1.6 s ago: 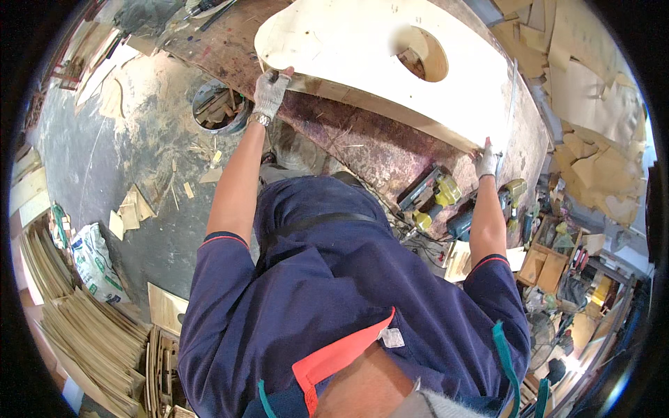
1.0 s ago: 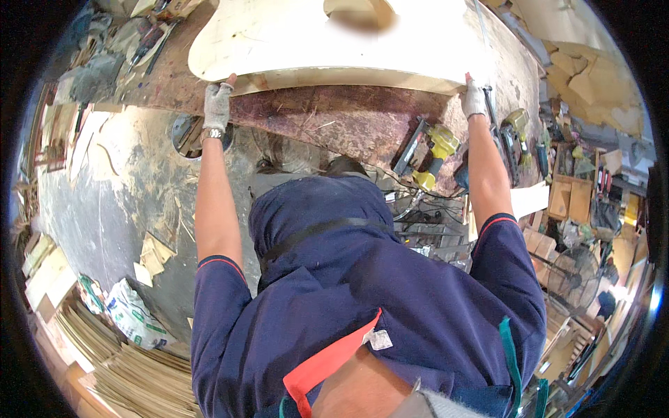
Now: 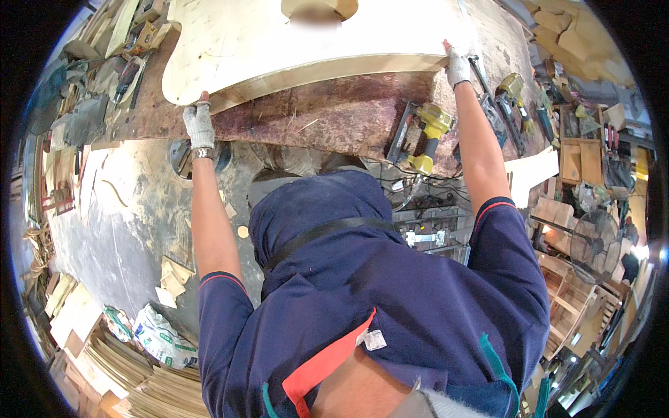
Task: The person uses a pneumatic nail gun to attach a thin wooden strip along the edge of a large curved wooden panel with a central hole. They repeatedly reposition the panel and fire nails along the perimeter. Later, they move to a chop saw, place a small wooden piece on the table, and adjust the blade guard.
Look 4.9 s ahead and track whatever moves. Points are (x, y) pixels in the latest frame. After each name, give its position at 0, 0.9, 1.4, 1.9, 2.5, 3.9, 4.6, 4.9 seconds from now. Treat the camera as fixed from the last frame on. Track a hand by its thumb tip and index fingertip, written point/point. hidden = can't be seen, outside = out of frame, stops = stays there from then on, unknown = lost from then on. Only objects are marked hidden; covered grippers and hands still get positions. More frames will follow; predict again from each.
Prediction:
curved wooden panel with round hole: (314, 37) (306, 39) (308, 38) (309, 38) (294, 21) (302, 33) stops
yellow-green pneumatic nail gun: (423, 134) (430, 115) (380, 61) (373, 61) (376, 57) (341, 98) (339, 115) (336, 121)
left hand: (205, 90)/(205, 99) (217, 99)/(212, 103) (220, 95)/(216, 97) (222, 96)/(216, 98) (233, 94)/(230, 91) (218, 119)/(216, 116) (237, 139)/(228, 125) (250, 131)/(236, 114)
right hand: (445, 39)/(445, 43) (425, 118)/(439, 113) (376, 62)/(383, 42) (368, 62)/(377, 45) (374, 61)/(372, 44) (331, 95)/(346, 70) (330, 121)/(341, 102) (324, 124)/(343, 109)

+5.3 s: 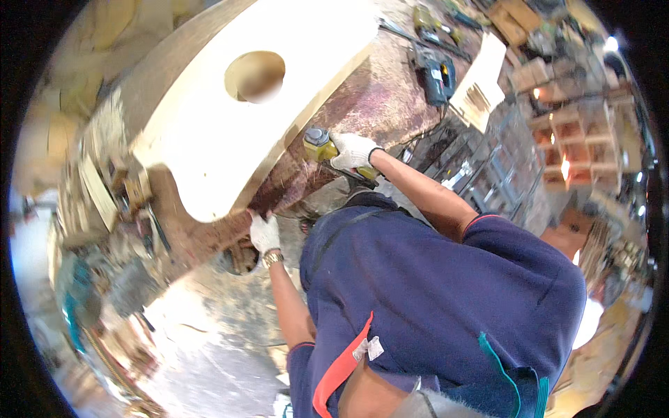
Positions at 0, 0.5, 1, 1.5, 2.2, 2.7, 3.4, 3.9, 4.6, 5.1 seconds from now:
curved wooden panel with round hole: (261, 107) (267, 92) (265, 76) (263, 72) (267, 67) (258, 72) (269, 80) (263, 87) (260, 99) (263, 104)
yellow-green pneumatic nail gun: (332, 155) (411, 100) (426, 98) (424, 99) (425, 99) (428, 98) (426, 99) (396, 106) (396, 108) (386, 110)
left hand: (270, 211)/(253, 213) (292, 137)/(279, 130) (340, 56)/(328, 36) (350, 51)/(345, 27) (352, 48)/(347, 27) (350, 50)/(359, 41) (319, 82)/(294, 58) (302, 107)/(277, 77) (343, 113)/(327, 96) (394, 106)/(381, 117)
right hand: (335, 162)/(336, 149) (400, 120)/(410, 113) (412, 121)/(424, 109) (413, 124)/(425, 111) (413, 123)/(424, 113) (416, 122)/(427, 110) (416, 121)/(429, 106) (388, 112)/(382, 111) (350, 53)/(347, 60) (352, 49)/(353, 59)

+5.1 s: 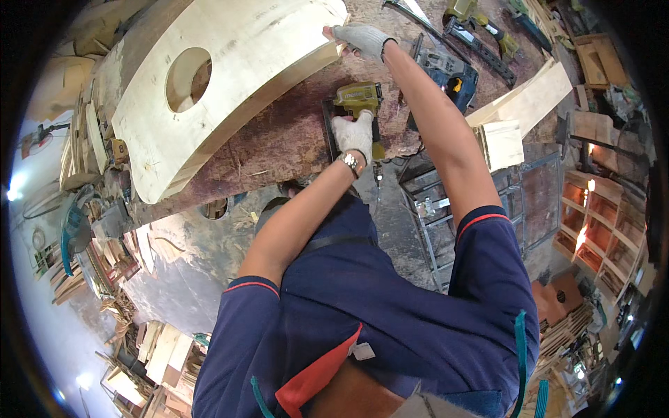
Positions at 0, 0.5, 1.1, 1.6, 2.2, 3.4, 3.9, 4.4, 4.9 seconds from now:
curved wooden panel with round hole: (222, 86) (218, 89) (221, 88) (220, 78) (214, 68) (217, 68) (216, 65) (220, 64) (223, 75)
yellow-green pneumatic nail gun: (355, 115) (354, 118) (354, 114) (317, 102) (290, 61) (299, 60) (296, 60) (303, 60) (353, 131)
left hand: (369, 113)/(353, 119) (374, 119)/(344, 118) (376, 119)/(348, 114) (328, 101)/(329, 96) (287, 47)/(298, 52) (300, 47)/(296, 54) (299, 46)/(296, 52) (305, 50)/(312, 56) (368, 164)/(353, 142)
right hand: (321, 34)/(333, 42) (318, 30)/(333, 40) (328, 22)/(343, 38) (316, 22)/(326, 33) (309, 22)/(319, 37) (308, 21)/(316, 33) (307, 22)/(314, 33) (311, 19)/(320, 33) (339, 145)/(352, 139)

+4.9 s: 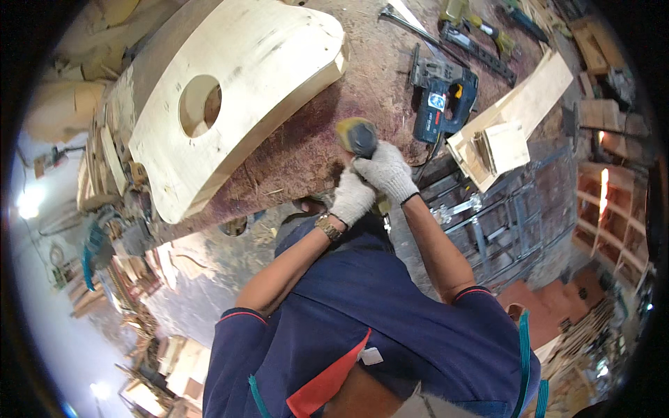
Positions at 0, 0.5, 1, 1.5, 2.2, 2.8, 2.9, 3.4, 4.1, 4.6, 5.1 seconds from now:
curved wooden panel with round hole: (232, 102) (222, 115) (221, 114) (219, 118) (217, 122) (218, 121) (218, 122) (219, 122) (221, 121) (215, 129) (215, 129)
yellow-green pneumatic nail gun: (361, 146) (384, 84) (360, 55) (352, 56) (319, 84) (320, 84) (312, 85) (294, 102) (277, 118) (258, 133) (262, 141)
left hand: (378, 177)/(362, 157) (276, 113)/(254, 86) (275, 117)/(257, 86) (277, 116)/(259, 84) (255, 134)/(239, 103) (256, 135)/(240, 104) (256, 134)/(239, 104) (257, 132)/(239, 102) (259, 131)/(243, 100) (212, 117)/(211, 101) (199, 139)/(191, 133)
right hand: (348, 161)/(361, 154) (377, 84)/(382, 82) (342, 51)/(350, 52) (334, 49)/(340, 45) (306, 79)/(312, 71) (305, 77)/(310, 67) (297, 80)/(301, 70) (281, 99)/(286, 90) (265, 117)/(273, 111) (247, 133)/(255, 127) (252, 140)/(251, 121)

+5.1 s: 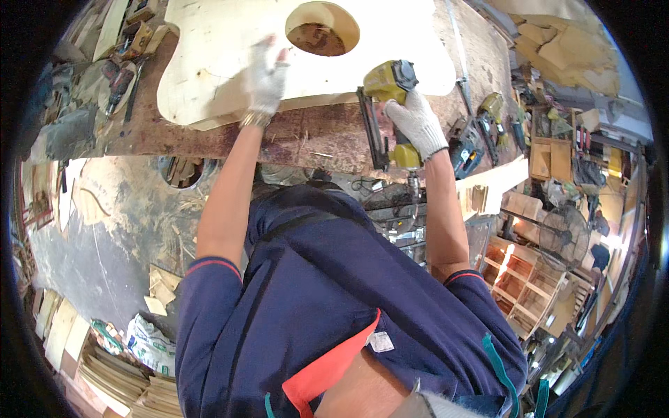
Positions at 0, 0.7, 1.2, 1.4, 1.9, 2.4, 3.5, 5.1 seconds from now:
curved wooden panel with round hole: (308, 59) (315, 36) (312, 36) (314, 38) (317, 44) (317, 41) (307, 36) (308, 45)
yellow-green pneumatic nail gun: (390, 110) (405, 94) (377, 137) (381, 138) (389, 75) (375, 77) (347, 82) (299, 106)
left hand: (286, 52)/(271, 40) (239, 95)/(230, 105) (228, 96)/(219, 109) (237, 100)/(227, 112) (247, 104)/(232, 126) (249, 104)/(235, 125) (245, 104)/(242, 105) (269, 113)/(258, 113)
right hand: (387, 103)/(386, 87) (402, 84)/(405, 77) (373, 135)/(382, 125) (378, 139)/(385, 126) (390, 69)/(388, 56) (373, 71)/(370, 62) (341, 79)/(343, 66) (298, 108)/(301, 89)

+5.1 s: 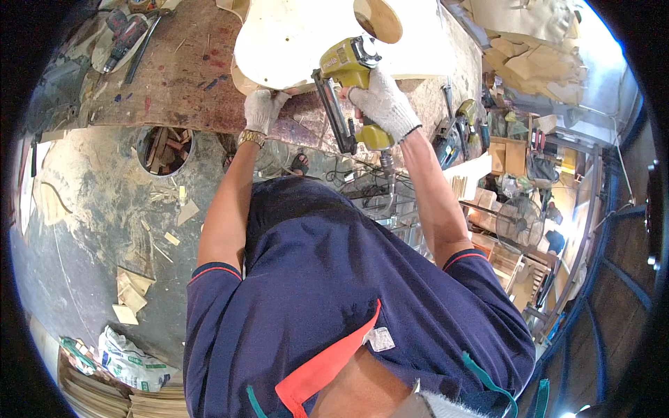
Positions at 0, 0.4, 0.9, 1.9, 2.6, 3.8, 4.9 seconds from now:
curved wooden panel with round hole: (343, 37) (344, 31) (346, 37) (357, 60) (360, 60) (370, 54) (372, 55)
yellow-green pneumatic nail gun: (349, 90) (331, 90) (360, 118) (398, 221) hidden (368, 237) (375, 230)
left hand: (294, 92)/(278, 91) (298, 102)/(280, 85) (301, 114)/(285, 109) (343, 130)/(340, 130) (324, 163)/(307, 161) (347, 130)/(345, 132) (339, 138)/(340, 141)
right hand: (352, 91)/(351, 75) (329, 95)/(336, 79) (355, 123)/(367, 102) (395, 221)/(402, 217) unknown

